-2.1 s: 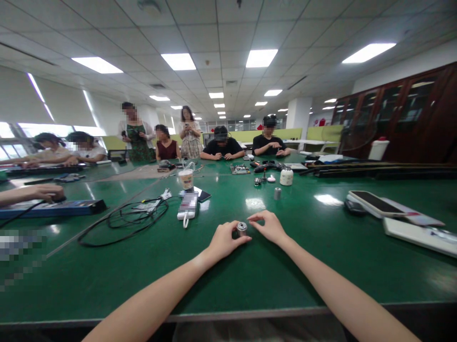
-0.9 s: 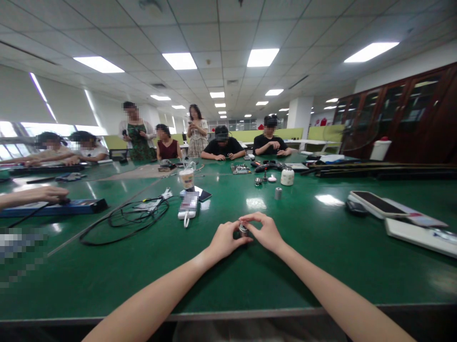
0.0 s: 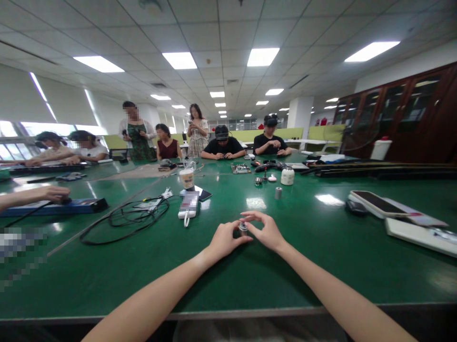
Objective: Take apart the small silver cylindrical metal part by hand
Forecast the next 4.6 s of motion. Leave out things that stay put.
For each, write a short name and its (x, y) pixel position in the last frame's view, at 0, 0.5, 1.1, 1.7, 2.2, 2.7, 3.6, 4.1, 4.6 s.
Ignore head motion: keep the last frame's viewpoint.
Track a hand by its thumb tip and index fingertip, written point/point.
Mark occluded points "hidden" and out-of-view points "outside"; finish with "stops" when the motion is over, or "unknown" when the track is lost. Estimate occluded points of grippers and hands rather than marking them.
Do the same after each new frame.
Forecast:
right hand: (246, 223)/(242, 215) (252, 222)/(245, 217) (249, 218)/(247, 215) (249, 219)/(250, 219) (244, 225)/(242, 224) (244, 224)/(242, 223) (243, 227)/(240, 222) (249, 216)/(248, 213) (248, 223)/(249, 222)

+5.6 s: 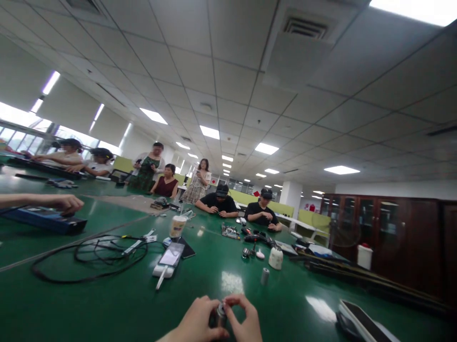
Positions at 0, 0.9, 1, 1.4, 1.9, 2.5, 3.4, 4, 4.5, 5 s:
left hand: (227, 339)/(221, 319) (226, 333)/(224, 307) (225, 320)/(224, 305) (227, 305)/(226, 305) (224, 296)/(223, 298) (211, 300)/(210, 299) (226, 301)/(227, 301) (226, 304)/(227, 302) (225, 296)/(225, 297) (207, 303)/(207, 300)
right hand: (225, 304)/(224, 303) (228, 318)/(222, 299) (225, 323)/(221, 299) (223, 334)/(217, 308) (218, 326)/(217, 320) (218, 324)/(218, 316) (217, 327)/(221, 321) (217, 327)/(221, 323) (216, 327)/(221, 321) (216, 327)/(219, 319)

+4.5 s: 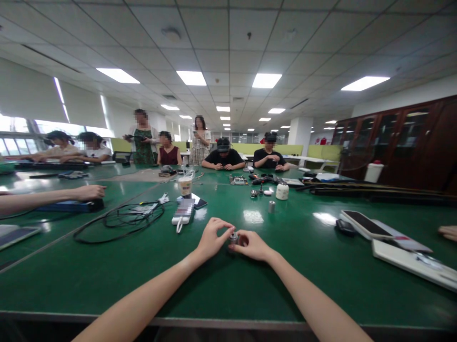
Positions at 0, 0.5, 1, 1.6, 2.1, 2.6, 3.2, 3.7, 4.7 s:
small silver metal cylinder: (233, 238) (233, 239) (234, 239) (235, 239) (233, 238) (234, 240) (234, 240) (235, 241) (223, 233)
left hand: (232, 228)/(233, 229) (221, 235)/(222, 233) (232, 229)/(232, 230) (235, 235)/(237, 229) (236, 247)/(238, 241) (239, 250)/(240, 245) (239, 249)/(239, 242) (239, 250)/(239, 240) (228, 241)/(222, 238)
right hand: (230, 248)/(234, 244) (230, 248)/(233, 243) (230, 248)/(234, 244) (231, 249)/(233, 242) (237, 240)/(230, 234) (233, 233)/(233, 236) (237, 227)/(233, 227) (235, 243)/(227, 236) (229, 242)/(223, 237)

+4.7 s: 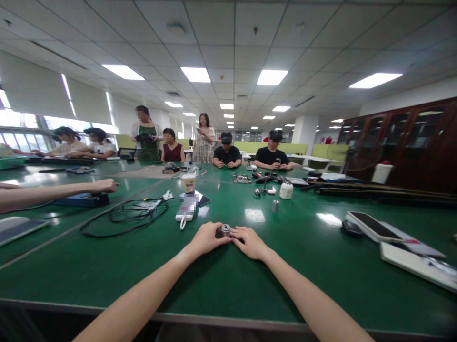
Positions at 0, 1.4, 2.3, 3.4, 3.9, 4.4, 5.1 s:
small silver metal cylinder: (226, 231) (240, 241) stops
left hand: (231, 239)/(225, 236) (245, 252)/(241, 246) (245, 251)/(241, 246) (241, 244)/(242, 231) (240, 244)/(242, 232) (241, 244)/(242, 226) (241, 231)/(242, 229)
right hand: (232, 240)/(226, 235) (242, 235)/(235, 234) (240, 231)/(239, 216) (245, 226)/(244, 216) (240, 231)/(236, 221) (250, 215)/(247, 224) (251, 214)/(248, 214)

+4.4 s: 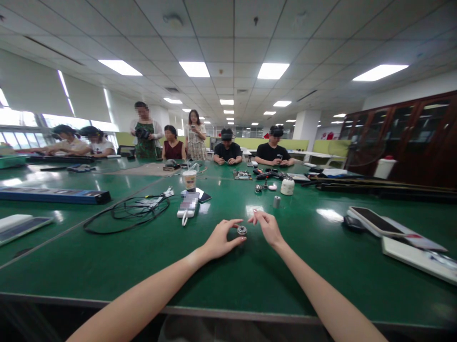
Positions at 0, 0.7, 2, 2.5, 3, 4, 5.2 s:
left hand: (243, 239)/(244, 222) (243, 226)/(244, 225) (241, 225)/(243, 223) (242, 226)/(243, 222) (228, 215)/(230, 222) (229, 215)/(229, 220) (242, 228)/(243, 223)
right hand: (252, 210)/(249, 220) (252, 210)/(250, 210) (250, 212)/(249, 212) (249, 214)/(247, 215) (239, 229)/(240, 229) (250, 226)/(250, 224) (248, 214)/(243, 221)

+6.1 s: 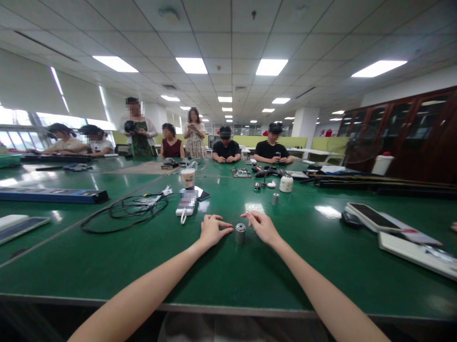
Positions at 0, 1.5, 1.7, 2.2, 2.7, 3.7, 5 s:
left hand: (231, 229)/(231, 226) (231, 221)/(229, 224) (232, 225)/(230, 225) (236, 223)/(236, 225) (244, 236)/(243, 229) stops
right hand: (247, 212)/(241, 218) (243, 217)/(244, 220) (249, 221)/(251, 222) (247, 224)/(248, 225) (242, 223)/(239, 224) (250, 214)/(248, 214) (250, 210)/(246, 219)

